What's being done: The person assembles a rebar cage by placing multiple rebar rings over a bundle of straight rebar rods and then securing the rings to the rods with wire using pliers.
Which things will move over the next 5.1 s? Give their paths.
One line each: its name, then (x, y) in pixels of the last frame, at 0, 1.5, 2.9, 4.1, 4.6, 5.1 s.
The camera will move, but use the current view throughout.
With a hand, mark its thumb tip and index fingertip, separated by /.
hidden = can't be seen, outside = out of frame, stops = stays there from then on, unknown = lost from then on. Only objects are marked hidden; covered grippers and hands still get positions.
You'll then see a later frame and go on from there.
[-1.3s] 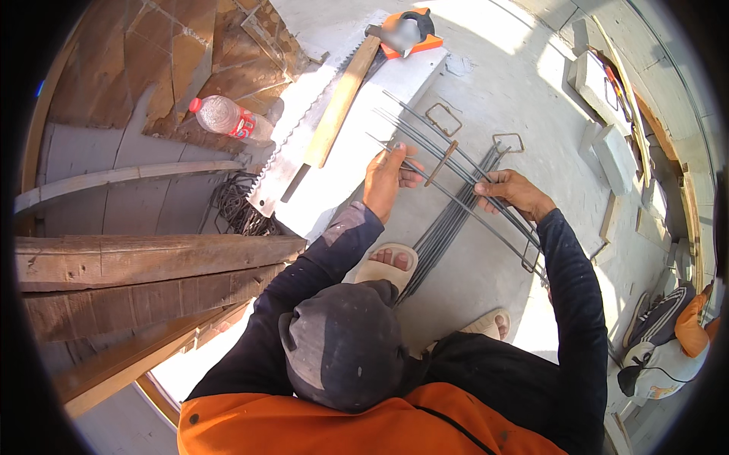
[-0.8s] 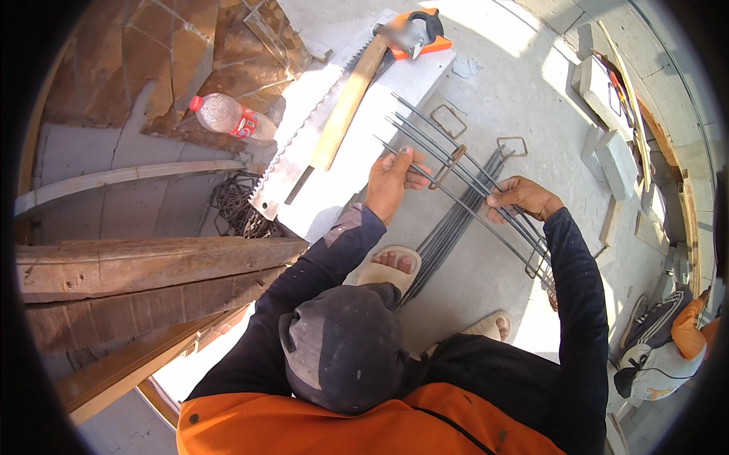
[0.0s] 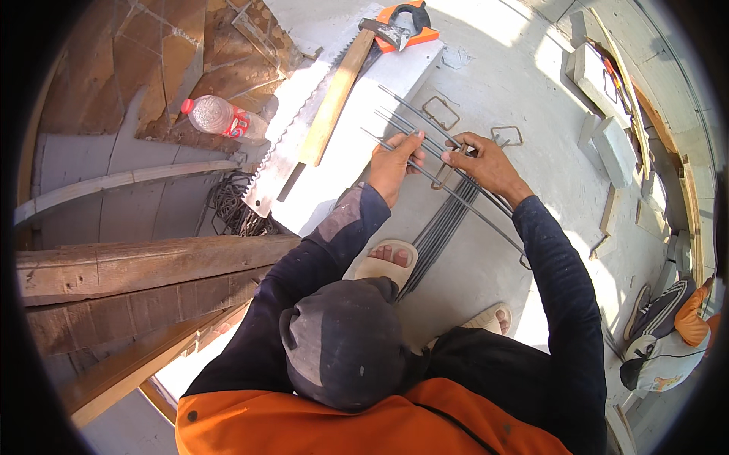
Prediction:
bundle of long steel rebar rods: (492, 202) (498, 203) (500, 205) (505, 219) (498, 218) (509, 217)
rusty rectangular rebar ring: (449, 166) (455, 178) (456, 173) (456, 172) (468, 179) (466, 181)
left hand: (421, 134)/(422, 143) (425, 144)/(428, 155) (425, 147)/(427, 158) (442, 174)/(443, 175) (448, 184)/(448, 183) (401, 206)/(398, 210)
right hand: (444, 156)/(450, 146) (488, 186)/(492, 195) (480, 175)/(482, 180) (462, 154)/(463, 149) (466, 167)/(473, 159) (489, 313)/(491, 307)

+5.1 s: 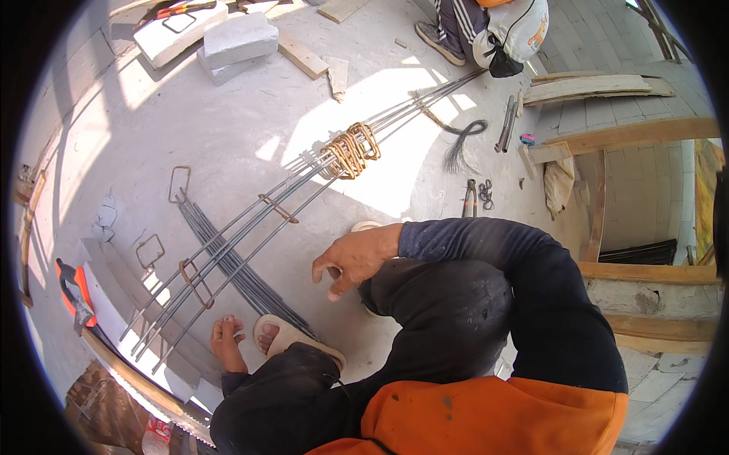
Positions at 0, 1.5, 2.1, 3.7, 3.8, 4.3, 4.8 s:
small coil of tie wire: (486, 193) (489, 188) (491, 193) (288, 328) (241, 351) (219, 321) (214, 370)
left hand: (227, 317)/(232, 316) (261, 350)/(253, 355) (263, 337)/(256, 342) (281, 296)/(285, 275) (267, 292)/(273, 274) (237, 282)/(238, 277) (211, 302)/(205, 298)
right hand: (330, 290)/(332, 273) (481, 199)/(490, 189) (478, 198)/(484, 195) (327, 291)/(313, 289) (294, 302)/(286, 297) (265, 231)/(277, 225) (252, 250)/(253, 253)

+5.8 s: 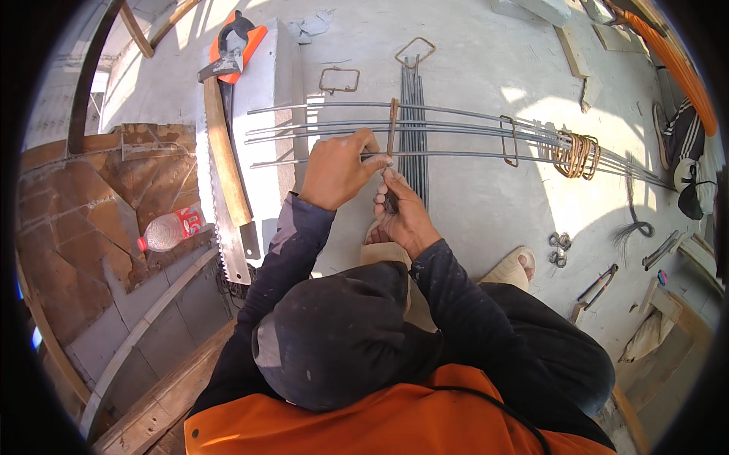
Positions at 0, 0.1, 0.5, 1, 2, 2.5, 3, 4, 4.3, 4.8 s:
small coil of tie wire: (391, 200) (392, 197) (400, 192) (393, 190) (419, 150) (423, 140) (403, 167) (413, 198) (408, 198) (401, 198)
left hand: (387, 160)/(368, 154) (387, 159)/(367, 154) (386, 161)/(380, 154) (387, 156)/(385, 151) (392, 163)/(386, 155) (390, 162)/(385, 152) (390, 162)/(386, 149) (388, 154)/(385, 152) (382, 153)/(379, 151) (376, 150)/(367, 159)
right hand: (389, 172)/(383, 173) (388, 168)/(384, 168) (392, 165)/(389, 167) (391, 164)/(383, 166) (407, 151)/(409, 140) (414, 161)/(408, 142) (402, 171)/(400, 155) (402, 187)/(401, 180) (394, 172)/(398, 170) (443, 218)/(448, 236)

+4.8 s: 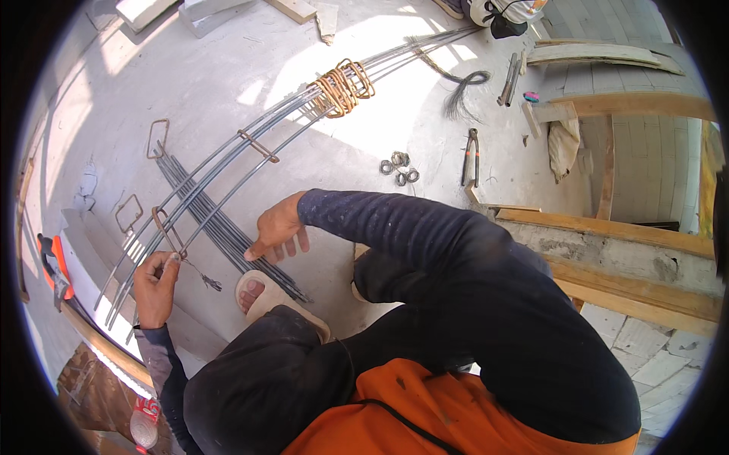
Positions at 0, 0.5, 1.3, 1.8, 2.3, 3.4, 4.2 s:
pliers with orange-banded handles: (472, 157) (480, 162) (404, 120) (234, 278) (236, 263) (229, 278) (236, 263)
left hand: (173, 257)/(176, 267) (170, 245)/(174, 263) (178, 243)/(187, 254) (178, 239)/(187, 244) stops
right hand: (258, 253)/(283, 256) (470, 155)/(485, 159) (405, 136)/(399, 124) (247, 284)/(241, 266) (241, 278)/(249, 271) (233, 294)/(243, 288) (259, 284)/(249, 249)

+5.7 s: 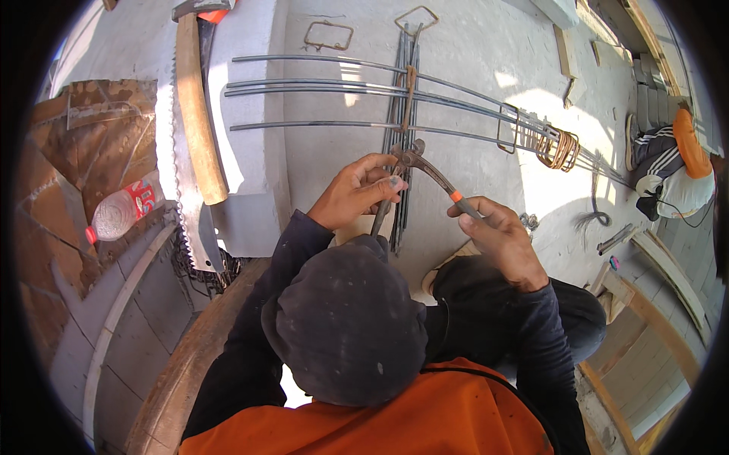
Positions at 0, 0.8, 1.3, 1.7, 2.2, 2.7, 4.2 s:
small coil of tie wire: (394, 173) (394, 180) (390, 184) (394, 177) (393, 175) (404, 188) (404, 42)
pliers with orange-banded handles: (419, 188) (417, 189) (430, 192) (438, 192) (422, 196) (441, 204) (445, 194)
left hand: (394, 179)/(397, 164) (406, 186)/(406, 167) (407, 181)/(402, 161) (402, 152)/(414, 158) (400, 153)/(403, 164) (393, 190)/(395, 188) (408, 42)/(399, 52)
right hand: (460, 216)/(451, 216) (385, 254)/(448, 182) (425, 232)/(455, 177) (434, 223)/(440, 195) (403, 205)/(410, 231) (432, 211)/(430, 202) (513, 125)/(511, 127)

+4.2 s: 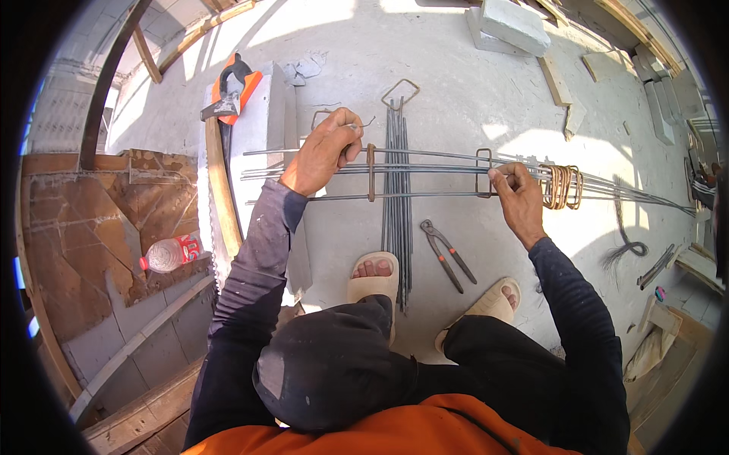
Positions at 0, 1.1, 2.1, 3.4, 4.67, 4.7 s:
bundle of long steel rebar rods: (458, 169) (485, 167) stops
small coil of tie wire: (349, 130) (339, 150) (396, 184) (416, 193) (407, 166) (405, 157)
left hand: (355, 128)/(357, 135) (360, 156)/(362, 141) (395, 184)/(407, 177) (367, 143)/(366, 156) (376, 150)/(375, 146) (376, 151)/(375, 146)
right hand: (490, 174)/(494, 176) (406, 130)/(406, 135) (405, 171)/(397, 143) (389, 167)/(382, 167) (388, 174)/(388, 160) (391, 167)/(390, 151)

